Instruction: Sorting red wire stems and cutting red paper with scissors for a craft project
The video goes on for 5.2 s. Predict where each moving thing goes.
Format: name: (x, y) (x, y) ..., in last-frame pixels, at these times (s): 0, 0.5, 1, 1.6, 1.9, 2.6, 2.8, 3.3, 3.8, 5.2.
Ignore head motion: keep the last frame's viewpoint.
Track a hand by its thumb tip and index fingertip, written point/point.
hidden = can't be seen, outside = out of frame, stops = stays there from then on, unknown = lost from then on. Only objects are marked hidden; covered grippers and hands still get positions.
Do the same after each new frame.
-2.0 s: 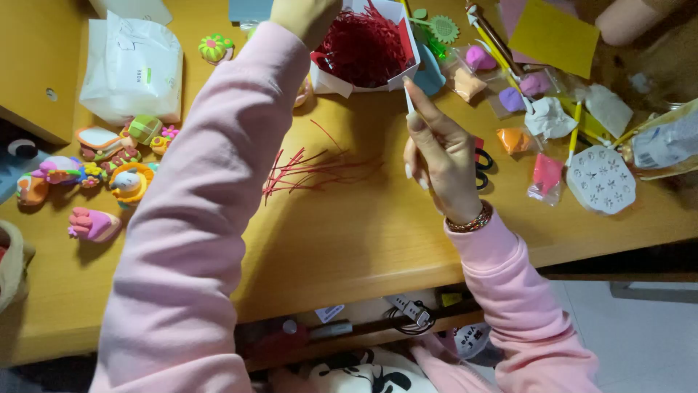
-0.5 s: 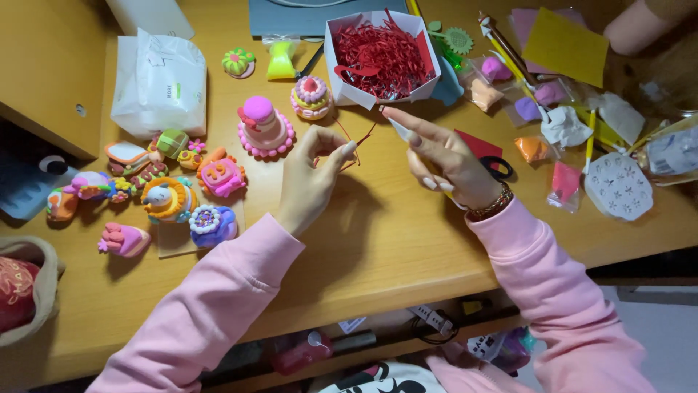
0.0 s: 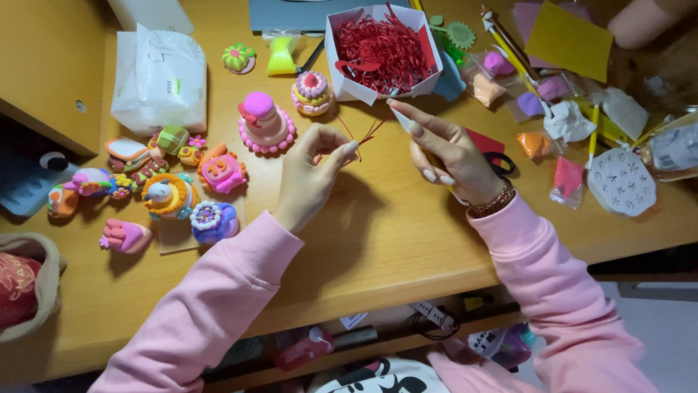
yellow sculpting tool with white blade: (429, 154) (445, 146) (436, 154) (404, 173) (419, 141) (426, 139) (457, 129) (488, 123) (487, 117) (436, 154)
bunch of thin red strips: (347, 151) (347, 171) (347, 171) (347, 171) (347, 171) (347, 171) (347, 171) (347, 171) (347, 171) (347, 146)
thin red strip: hidden hidden (376, 135) (367, 133) (372, 134) (367, 142) (378, 117) hidden hidden hidden
left hand: (356, 142)/(350, 142) (350, 140)/(353, 108) (361, 151)/(358, 147) (361, 146)/(358, 144) (362, 149)/(359, 147) (362, 150)/(356, 153) (373, 118)/(364, 123) (409, 16)/outside outside (362, 141)/(351, 144)
right hand: (417, 128)/(399, 99) (440, 124)/(414, 92) (428, 132)/(403, 103) (387, 157)/(363, 134) (406, 129)/(396, 98) (416, 120)/(411, 88) (453, 96)/(453, 61) (493, 81)/(498, 44) (491, 80)/(499, 45) (423, 131)/(405, 98)

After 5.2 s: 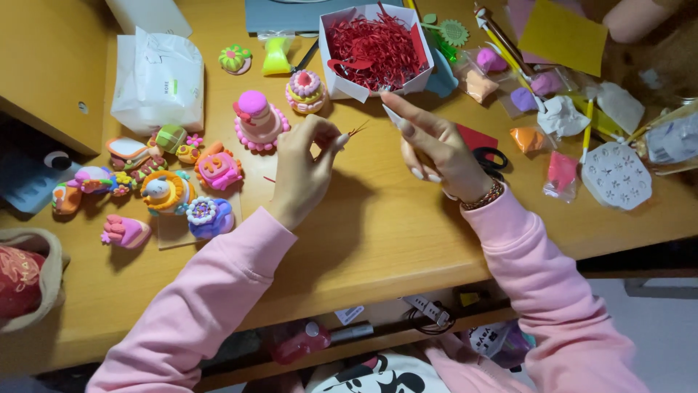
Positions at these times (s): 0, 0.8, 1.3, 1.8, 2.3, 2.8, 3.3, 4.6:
yellow sculpting tool with white blade: (420, 148) (422, 143) (419, 155) (427, 144) (396, 168) (406, 144) (403, 152) (431, 137)
bunch of thin red strips: (336, 143) (339, 145) (333, 173) stops
left hand: (349, 138)/(338, 140) (348, 139)/(342, 140) (358, 146)/(360, 139) (353, 148)/(353, 147) (351, 142)/(351, 142) (353, 144)/(352, 146) stops
right hand: (406, 126)/(390, 94) (414, 122)/(397, 93) (410, 136)/(387, 111) (421, 125)/(401, 96) (379, 153)/(358, 128) (395, 127)/(384, 98) (388, 134)/(373, 107) (414, 109)/(411, 77)

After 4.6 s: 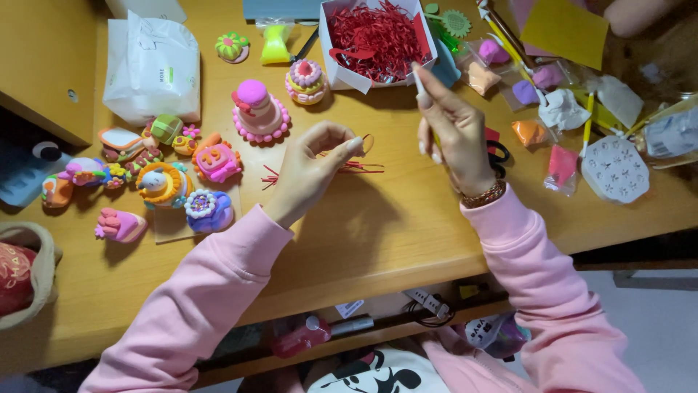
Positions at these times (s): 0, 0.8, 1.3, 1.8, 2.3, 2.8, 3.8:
yellow sculpting tool with white blade: (436, 131) (469, 120) (444, 134) (423, 149) (421, 143) (413, 158) (408, 149)
bunch of thin red strips: (340, 167) (340, 167) (338, 170) (330, 142) (338, 147) (343, 172) (343, 172)
left hand: (360, 139)/(357, 142) (351, 42)/(364, 35) (346, 175)/(322, 155) (337, 138)/(325, 140) (342, 144)/(334, 145) (363, 158)/(361, 147) (354, 152)/(352, 149)
right hand: (420, 103)/(417, 69) (466, 83)/(468, 46) (434, 101)/(431, 66) (413, 129)/(395, 92) (412, 123)/(396, 94) (399, 146)/(380, 121) (394, 128)/(381, 99)

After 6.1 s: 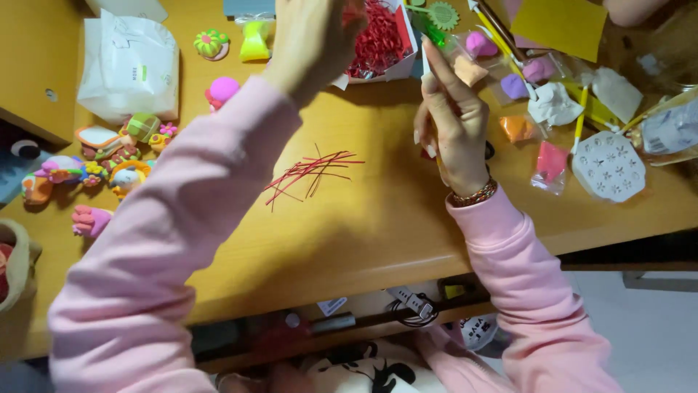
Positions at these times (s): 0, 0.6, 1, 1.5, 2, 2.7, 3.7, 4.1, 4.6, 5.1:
yellow sculpting tool with white blade: (434, 118) (409, 130) (390, 146) (416, 130) (394, 147) (401, 137) (379, 150) (373, 167) (414, 124) (411, 119)
bunch of thin red strips: (311, 171) (321, 161) (315, 145) (310, 161) (297, 165) stops
thin red strip: hidden hidden hidden hidden (340, 131) (341, 124) (334, 126) (327, 139) hidden hidden
left hand: (359, 43)/(355, 43) (326, 156)/(316, 151) (327, 140)/(320, 140) (325, 150)/(317, 151) (331, 144)/(326, 136) (318, 141)/(318, 139) (329, 144)/(328, 139) (329, 141)/(327, 138) (328, 53)/(322, 57) (315, 12)/(329, 8)
right hand: (426, 83)/(428, 43) (394, 102)/(388, 67) (372, 130)/(352, 101) (402, 106)/(386, 75) (382, 131)/(357, 109) (391, 121)/(371, 85) (360, 131)/(345, 103) (349, 155)/(330, 127) (397, 95)/(396, 60) (397, 99)/(392, 63)

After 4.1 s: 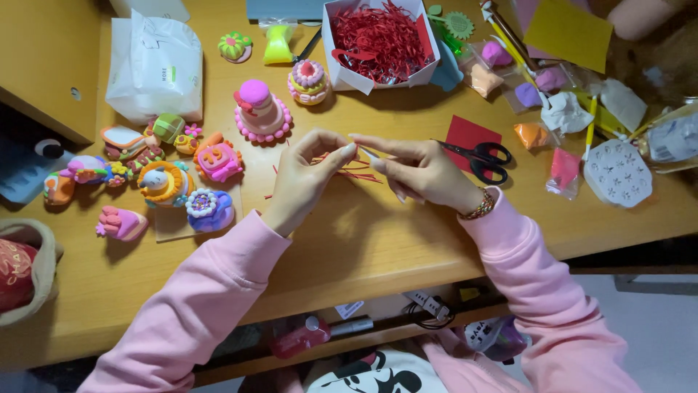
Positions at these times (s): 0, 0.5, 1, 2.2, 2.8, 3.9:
yellow sculpting tool with white blade: (401, 175) (442, 133) (441, 129) (425, 154) (422, 153) (443, 140)
bunch of thin red strips: (341, 169) (341, 169) (341, 169) (342, 143) stops
left hand: (357, 148)/(355, 145) (357, 62)/(351, 66) (339, 21)/(354, 18) (346, 140)/(333, 143) stops
right hand: (377, 162)/(360, 134) (428, 106)/(427, 71) (430, 109)/(424, 74) (415, 135)/(396, 101) (411, 134)/(394, 100) (431, 122)/(417, 89)

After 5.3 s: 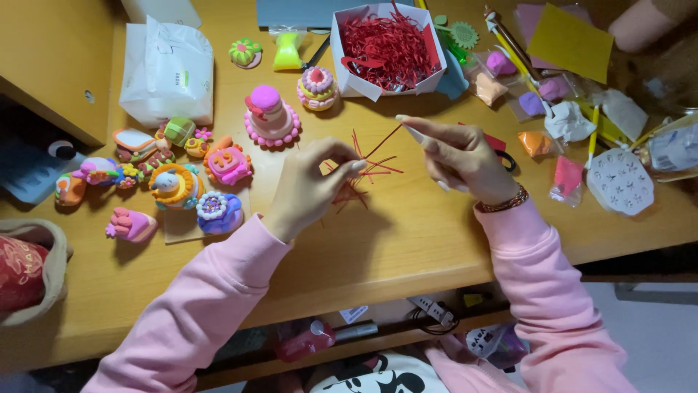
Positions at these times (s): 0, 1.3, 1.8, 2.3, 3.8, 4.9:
yellow sculpting tool with white blade: (442, 162) (412, 177) (423, 154) (426, 146) (461, 137) (438, 156)
bunch of thin red strips: (352, 177) (352, 177) (352, 177) (352, 177) (352, 177) (352, 150)
thin red strip: (383, 142) (368, 124) (369, 144) (367, 154) hidden hidden
left hand: (362, 160)/(360, 159) (361, 158)/(357, 155) (359, 158)/(357, 155) (362, 162)/(358, 157) (382, 139)/(373, 121) (357, 149)/(346, 154)
right hand: (427, 143)/(407, 117) (394, 158)/(367, 137) (410, 140)/(396, 106) (413, 132)/(403, 98) (455, 109)/(451, 74) (424, 134)/(402, 103)

